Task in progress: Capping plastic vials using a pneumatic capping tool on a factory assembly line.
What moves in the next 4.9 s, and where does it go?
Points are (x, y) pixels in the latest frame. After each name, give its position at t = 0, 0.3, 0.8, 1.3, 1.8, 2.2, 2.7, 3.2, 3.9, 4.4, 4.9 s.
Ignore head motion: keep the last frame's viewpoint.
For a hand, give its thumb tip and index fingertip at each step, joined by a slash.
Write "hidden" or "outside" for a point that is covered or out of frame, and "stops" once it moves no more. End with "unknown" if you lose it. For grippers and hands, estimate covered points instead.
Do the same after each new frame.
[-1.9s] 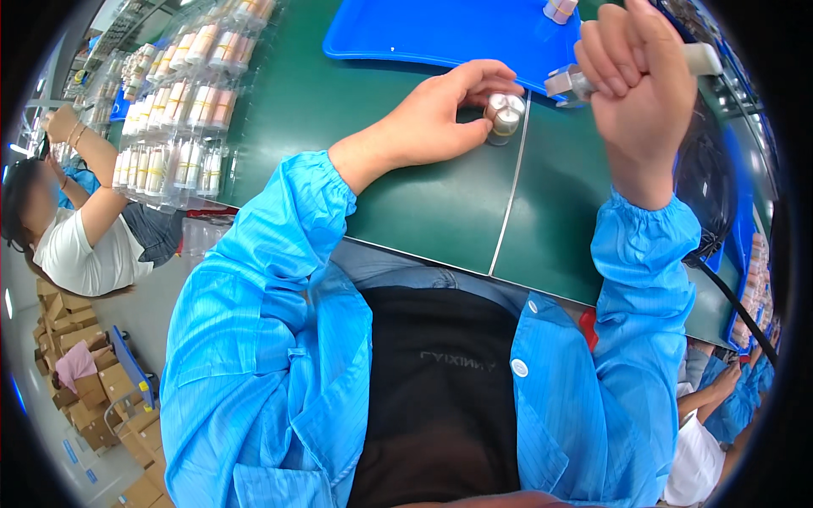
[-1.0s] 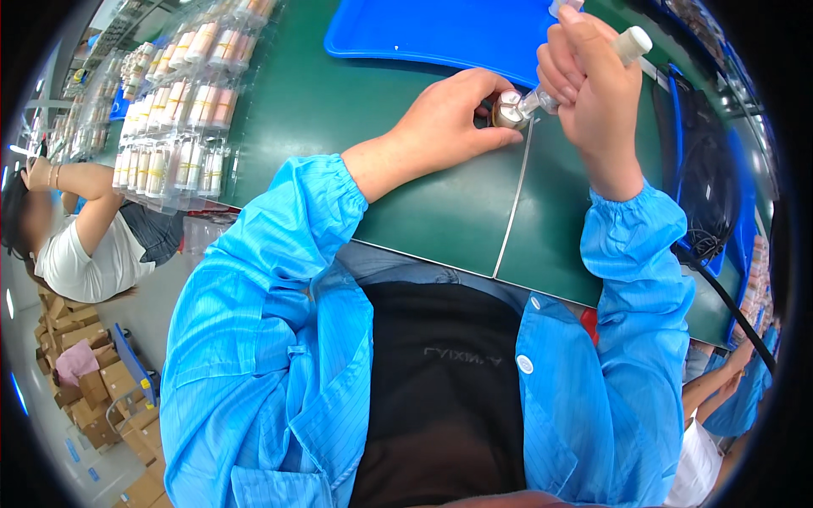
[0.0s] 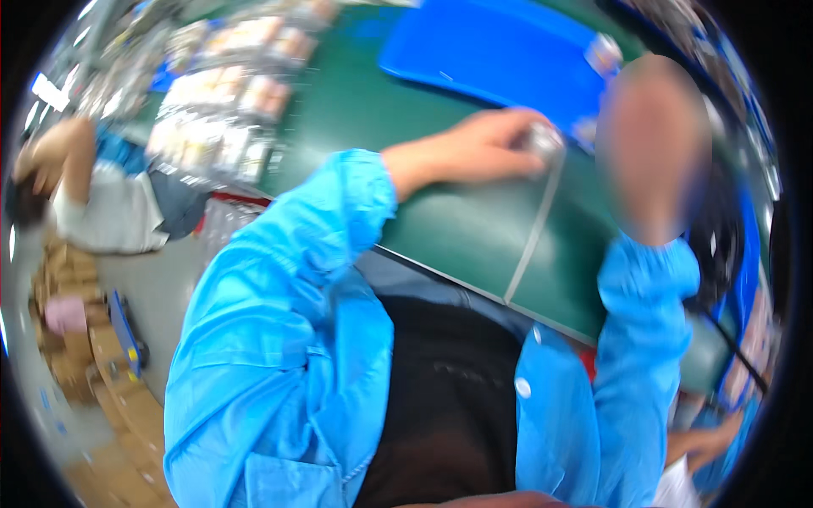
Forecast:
handheld capping tool with white end: (642, 124) (676, 156) (671, 148) (746, 183) (729, 153) (632, 128) (612, 132) (639, 129) (658, 129) (621, 126) (686, 168)
banded bundle of vials: (542, 142) outside (183, 38) hidden hidden hidden hidden hidden hidden hidden hidden
banded bundle of vials: (603, 55) (603, 55) (603, 55) (603, 55) (583, 65) (541, 144) (542, 147) (543, 142) (543, 148) (541, 149) (540, 90)
left hand: (541, 165)/(551, 130) outside (202, 43)/(197, 39) outside (596, 89)/(596, 51) (551, 175)/(547, 127) (551, 173)/(545, 127) (547, 165)/(547, 123) (535, 162)/(552, 131) (544, 173)/(544, 127) (549, 107)/(547, 72)
right hand: (660, 74)/(645, 93) (696, 96)/(689, 150) (687, 95)/(677, 143) unknown

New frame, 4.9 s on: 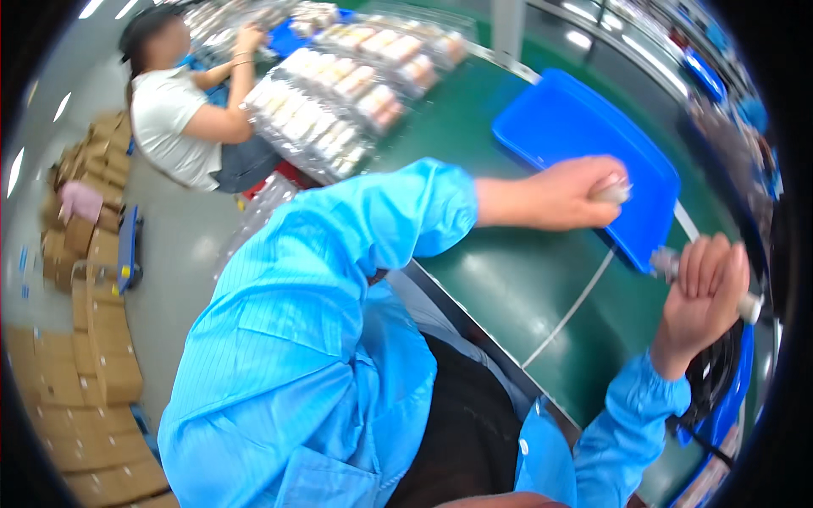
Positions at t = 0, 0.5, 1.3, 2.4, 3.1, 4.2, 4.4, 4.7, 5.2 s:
handheld capping tool with white end: (705, 284) (691, 273) (691, 285) (556, 462) outside (703, 426) (692, 450) outside outside
empty blue tray: (591, 150) (591, 150) (591, 150) (591, 150) (591, 150) (670, 133) (768, 241) hidden (749, 370)
left hand: (614, 209)/(621, 179) outside outside (293, 269)/(287, 258) (665, 228)/(674, 218) (623, 64)/(623, 70) (749, 168)/(746, 162) (769, 322)/(766, 313) (751, 340)/(748, 329)
right hand: (737, 247)/(714, 280) (711, 233)/(693, 270) (705, 240)/(686, 274) (542, 440)/(549, 453) outside (726, 410)/(719, 411) (717, 434)/(708, 431) (664, 507)/(662, 505) (669, 504)/(663, 507)

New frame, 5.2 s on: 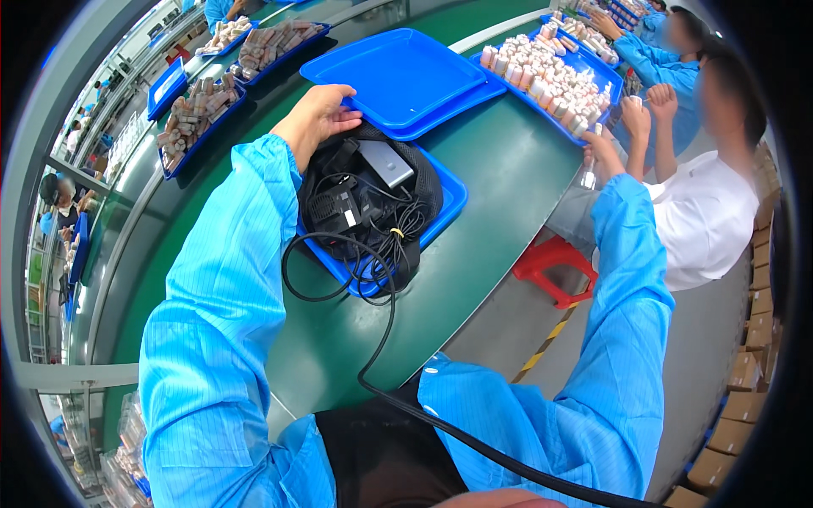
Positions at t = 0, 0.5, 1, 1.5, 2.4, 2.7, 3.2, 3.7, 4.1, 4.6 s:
handheld capping tool with white end: (592, 155) (594, 167) (602, 191) (415, 169) (270, 131) (394, 459) (195, 417) (212, 422) (209, 418) (211, 425)
blue tray full of vial bundles: (549, 79) (561, 92) (523, 73) (184, 253) (186, 386) (199, 425) stops
banded bundle of vials: hidden hidden hidden hidden (188, 399) (188, 399) (211, 428) (251, 414) stops
left hand: (356, 88)/(350, 91) (359, 81)/(346, 78) (369, 29)/(398, 64) (135, 307)/(149, 289) (188, 393)/(188, 392) (189, 394)/(172, 384) (221, 428)/(196, 421) (264, 417)/(238, 408) (267, 416)/(240, 409) (260, 415)/(237, 408)
right hand: (582, 129)/(585, 136) (591, 141)/(587, 141) (619, 141)/(624, 118) (327, 129)/(339, 140) (244, 187)/(260, 174) (379, 461)/(401, 448) (155, 406)/(183, 410) (177, 408)/(204, 416) (161, 401)/(187, 415) (181, 421)/(207, 418)

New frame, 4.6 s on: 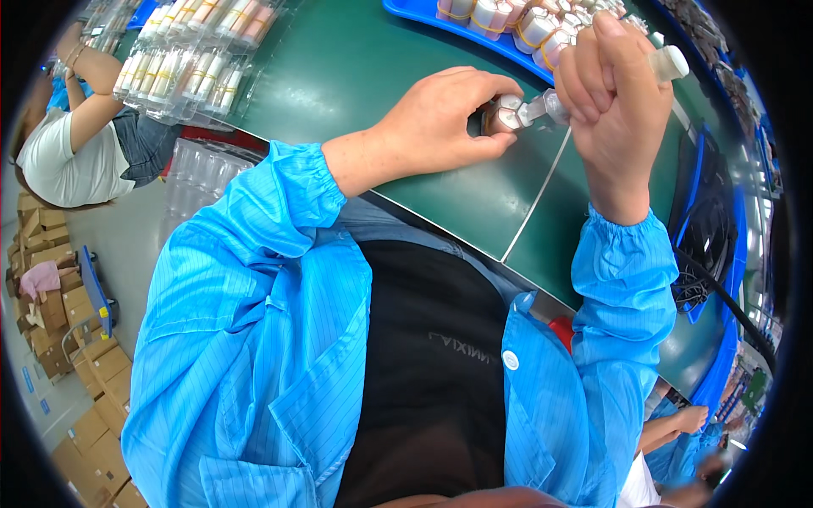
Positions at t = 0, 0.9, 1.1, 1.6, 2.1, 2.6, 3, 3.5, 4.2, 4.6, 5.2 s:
handheld capping tool with white end: (603, 86) (628, 86) (602, 74) (627, 79) (579, 54) (650, 63) (666, 79) (637, 70) (681, 75) (675, 82) (589, 57)
banded bundle of vials: (503, 116) (500, 112) (497, 110) (493, 108) (487, 102) (458, 79) (414, 45) outside hidden hidden hidden
banded bundle of vials: (456, 9) (456, 9) (456, 9) (456, 9) (456, 9) (456, 9) (456, 9) (456, 9) (456, 9) outside (487, 84)
left hand: (506, 132)/(518, 94) (509, 140)/(517, 81) (505, 140)/(512, 91) (490, 123)/(519, 74) (495, 131)/(496, 82) (476, 61)/(499, 55) (378, 5)/(443, 7) outside outside (466, 11)/outside (509, 118)/(496, 65)
right hand: (612, 22)/(618, 86) (697, 68)/(669, 97) (672, 56)/(644, 87) (693, 60)/(663, 92) (648, 29)/(619, 66) unknown

